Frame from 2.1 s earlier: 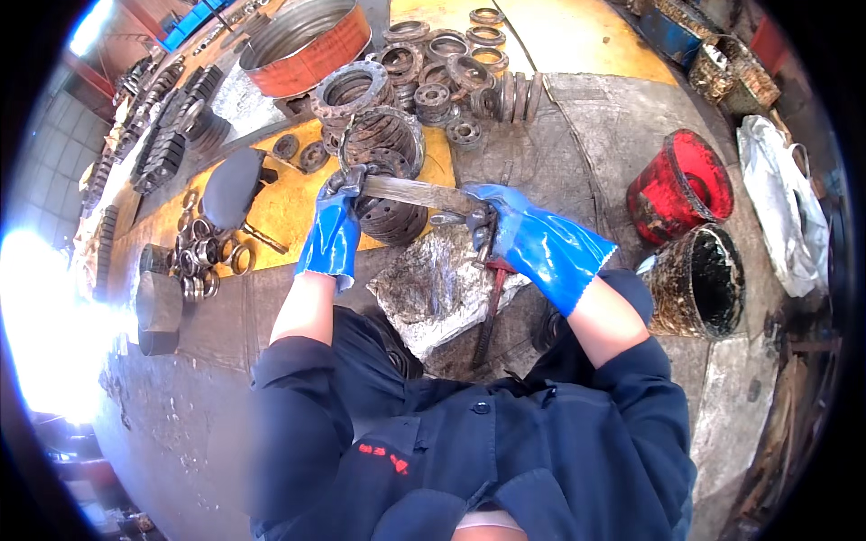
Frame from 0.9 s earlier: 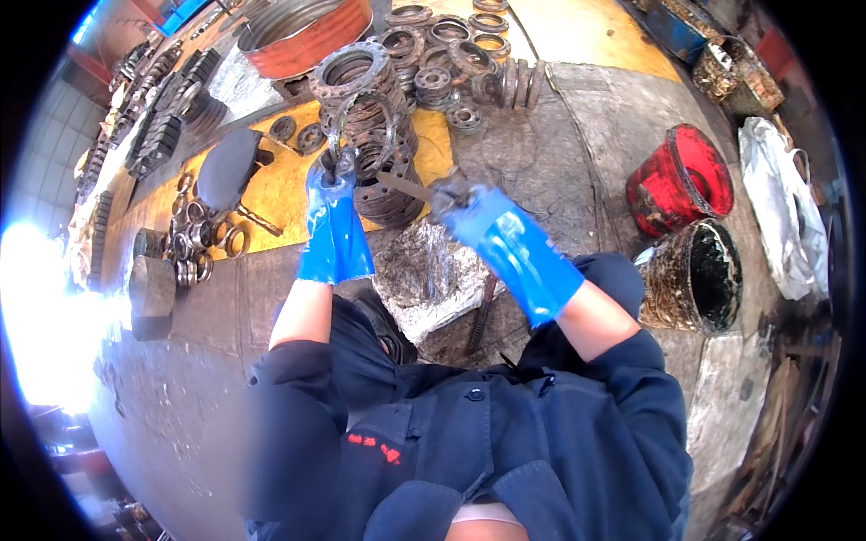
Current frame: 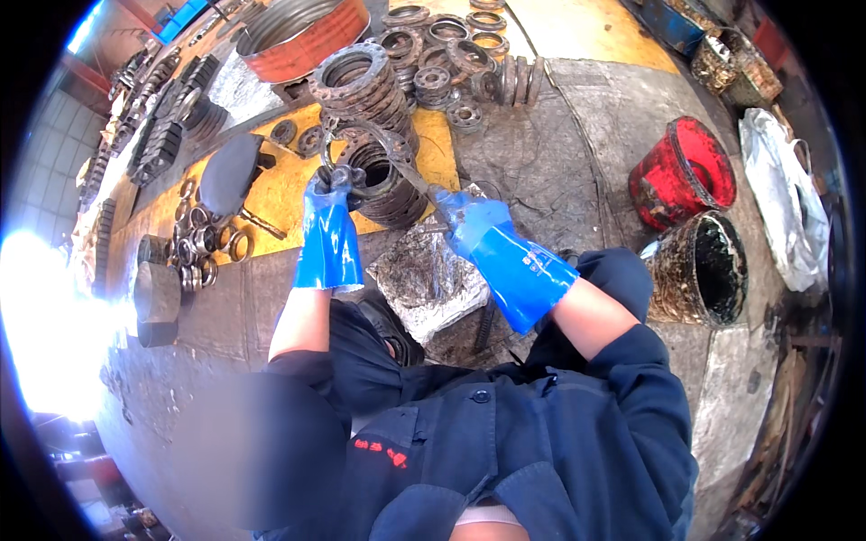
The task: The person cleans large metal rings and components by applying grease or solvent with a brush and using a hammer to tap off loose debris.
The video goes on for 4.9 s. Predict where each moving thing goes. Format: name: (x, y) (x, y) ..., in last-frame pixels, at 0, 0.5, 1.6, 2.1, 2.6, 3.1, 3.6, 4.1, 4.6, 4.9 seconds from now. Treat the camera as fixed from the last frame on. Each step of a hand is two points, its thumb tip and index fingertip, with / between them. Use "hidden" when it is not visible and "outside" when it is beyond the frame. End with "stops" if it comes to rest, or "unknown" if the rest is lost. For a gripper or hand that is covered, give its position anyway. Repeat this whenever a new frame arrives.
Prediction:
greasy metal ring: (363, 160) (367, 184) (393, 267) (415, 223) (401, 209) (411, 207) (389, 170) (385, 210) (389, 232) (390, 228)
flat metal scraper blade with T-handle: (417, 180) (434, 187) (437, 223) (475, 147) (734, 275) (716, 353) (633, 148) (419, 199) (428, 208) (442, 188)
left hand: (345, 168)/(350, 170) (342, 187)/(350, 186) (357, 218)/(366, 223) (382, 197)/(389, 191) (389, 206)/(396, 192) (399, 208)/(403, 191) (377, 164)/(376, 151) (365, 207)/(375, 197) (376, 216)/(380, 200) (382, 201)/(390, 194)
right hand: (451, 228)/(437, 192) (482, 225)/(455, 198) (522, 228)/(476, 226) (546, 182)/(517, 159) (747, 303)/(738, 293) (722, 384)/(717, 376) (676, 205)/(664, 182) (478, 220)/(449, 196) (473, 224)/(454, 212) (502, 206)/(468, 181)

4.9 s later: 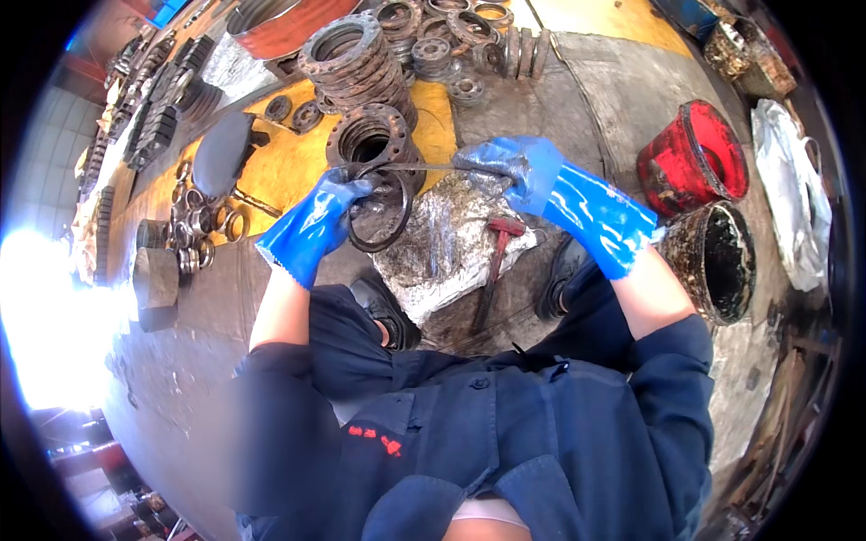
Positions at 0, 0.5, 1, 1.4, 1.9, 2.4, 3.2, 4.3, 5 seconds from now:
greasy metal ring: (379, 210) (365, 188) (350, 168) (337, 156) (329, 134) (332, 120) (329, 126) (358, 138) (367, 127)
flat metal scraper blade with T-handle: (433, 166) (447, 151) (450, 151) (446, 160) (439, 169) (424, 199) (732, 288) (722, 342) (491, 163)
left hand: (370, 181)/(379, 172) (347, 164)/(358, 157) (320, 151)/(332, 139) (304, 146)/(316, 131) (291, 130)/(305, 115) (290, 125)/(305, 103) (286, 128)/(299, 105) (314, 131)/(332, 105) (332, 143)/(338, 112)
right hand: (500, 186)/(461, 159) (483, 158)/(475, 144) (479, 150)/(477, 148) (479, 161)/(477, 166) (477, 165)/(463, 167) (474, 193)/(468, 209) (730, 314)/(736, 301) (726, 369)/(717, 359) (554, 172)/(527, 174)

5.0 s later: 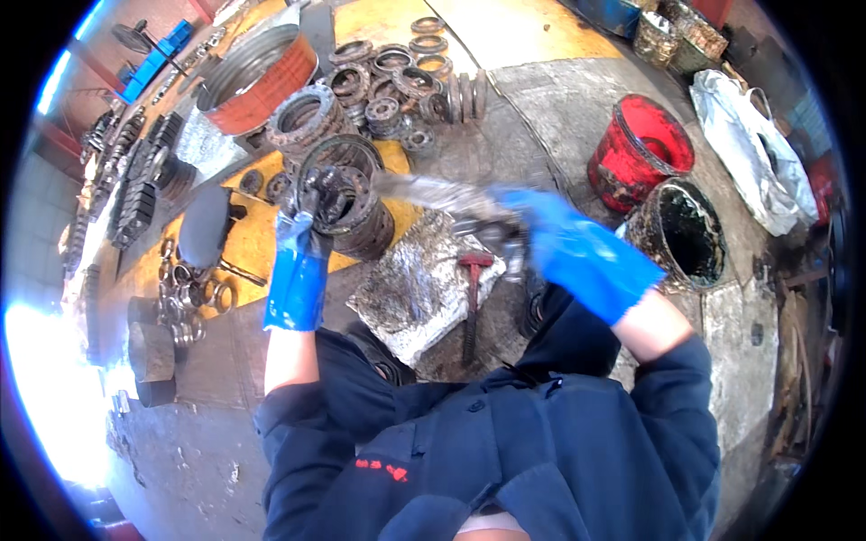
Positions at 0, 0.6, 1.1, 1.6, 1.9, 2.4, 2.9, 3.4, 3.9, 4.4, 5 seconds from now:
greasy metal ring: (338, 183) (355, 179) (341, 217) (349, 213) (359, 211) (346, 222) (340, 224) (330, 214) (322, 207) (320, 198) (313, 190)
flat metal scraper blade with T-handle: (444, 195) (402, 204) (395, 200) (384, 207) (413, 178) (401, 195) (411, 197) (416, 203) (415, 210) (410, 219) (400, 224)
left hand: (311, 199)/(313, 173) (344, 202)/(340, 191) (337, 224)/(335, 197) (347, 227)/(349, 196) (347, 217)/(348, 197) (310, 210)/(322, 195) (305, 206)/(316, 196) (300, 196)/(312, 188) (290, 192)/(303, 182) (290, 190)/(299, 175) (280, 189)/(289, 173)
right hand: (497, 191)/(475, 198) (424, 190)/(411, 198) (437, 220)/(423, 205) (418, 224)/(408, 207) (442, 187)/(434, 187) (431, 213)/(424, 196) (438, 198)/(443, 203) (443, 196)/(457, 210) (441, 203)/(438, 214) (441, 212)/(430, 209) (440, 211)/(446, 221)

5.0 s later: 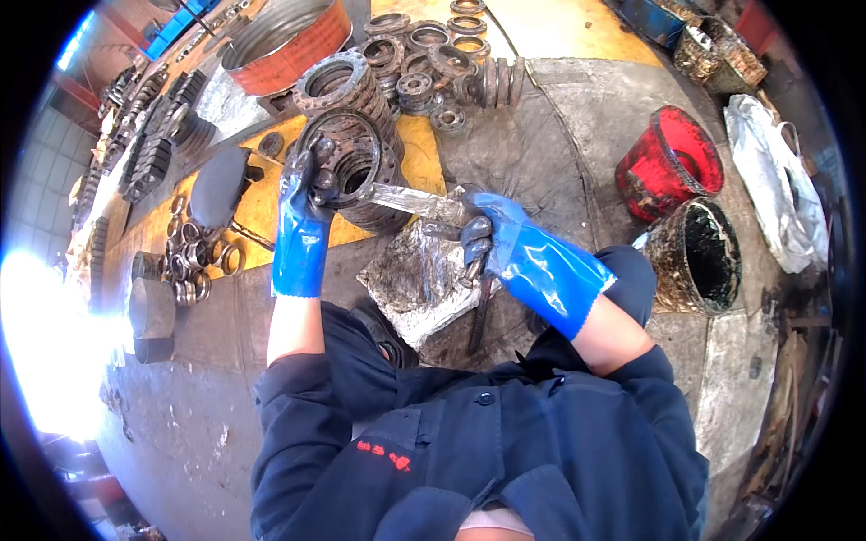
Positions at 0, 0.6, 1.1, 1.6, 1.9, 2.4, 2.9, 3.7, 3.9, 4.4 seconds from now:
greasy metal ring: (337, 158) (346, 149) (366, 164) (370, 163) (375, 160) (382, 159) (404, 158) (402, 135) (376, 136) (331, 134)
flat metal scraper blade with T-handle: (426, 204) (696, 169) (709, 320) (717, 320) (705, 318) (714, 243) (445, 147) (414, 118) (431, 117) (397, 170)
left hand: (302, 155)/(312, 139) (293, 155)/(302, 137) (322, 155)/(344, 133) (334, 154)/(351, 134) (340, 149)/(355, 136) (357, 160)/(360, 139) (386, 173)/(375, 145) (359, 160)/(398, 153) (338, 158)/(363, 147) (311, 164)/(324, 154)
right hand: (469, 195)/(474, 207) (726, 229)/(698, 213) (703, 346)/(708, 331) (715, 342)/(717, 334) (706, 349)/(701, 344) (738, 317)/(718, 297) (501, 162)/(500, 177) (480, 112)/(462, 120) (494, 107)/(485, 119) (452, 150)/(445, 160)

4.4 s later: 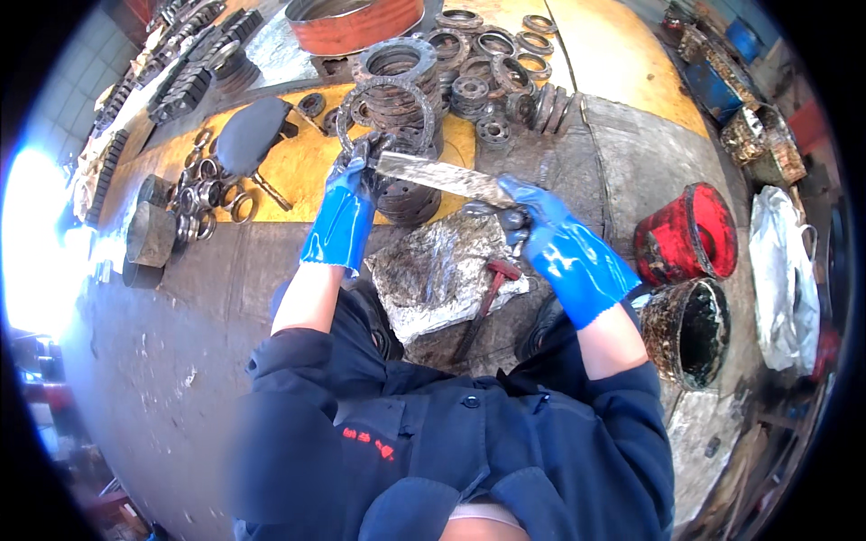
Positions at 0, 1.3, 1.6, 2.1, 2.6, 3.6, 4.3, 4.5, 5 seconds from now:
greasy metal ring: (386, 119) (385, 128) (386, 132) (382, 133) (387, 145) (401, 197) (391, 238) (385, 245) (393, 243)
flat metal scraper blade with T-handle: (447, 179) (439, 200) (439, 194) (439, 188) (448, 176) (492, 214) (481, 236) (477, 245) (472, 234)
left hand: (357, 142)/(372, 136) (375, 151)/(377, 141) (378, 153)/(380, 143) (379, 154)/(382, 146) (373, 156)/(379, 152) (371, 179)/(388, 179) (372, 203)/(381, 209) (370, 201)/(379, 212) (372, 213)/(384, 211)
right hand: (504, 177)/(495, 184) (456, 225)/(452, 201) (456, 217)/(454, 202) (455, 223)/(459, 199) (486, 228)/(470, 195) (528, 263)/(509, 224) (534, 267)/(508, 250) (535, 270)/(503, 257) (534, 266)/(501, 250)

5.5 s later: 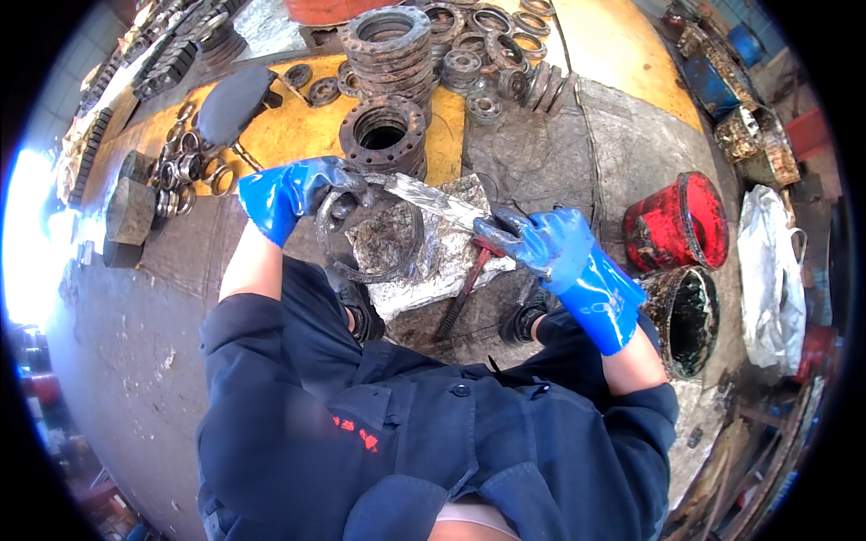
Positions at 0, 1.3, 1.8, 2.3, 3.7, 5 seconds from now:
greasy metal ring: (369, 227) (401, 121) (402, 118) hidden (413, 123) (419, 157)
flat metal scraper blade with T-handle: (455, 210) (428, 170) (447, 136) (442, 162) (506, 131) (503, 134)
left hand: (355, 188)/(375, 174) (384, 143)/(391, 124) (395, 144)/(398, 123) unknown
right hand: (520, 246)/(487, 222) (467, 234)/(457, 189) (467, 190)/(471, 154) (470, 195)/(464, 164) (529, 148)/(521, 152) (535, 179)/(522, 150)

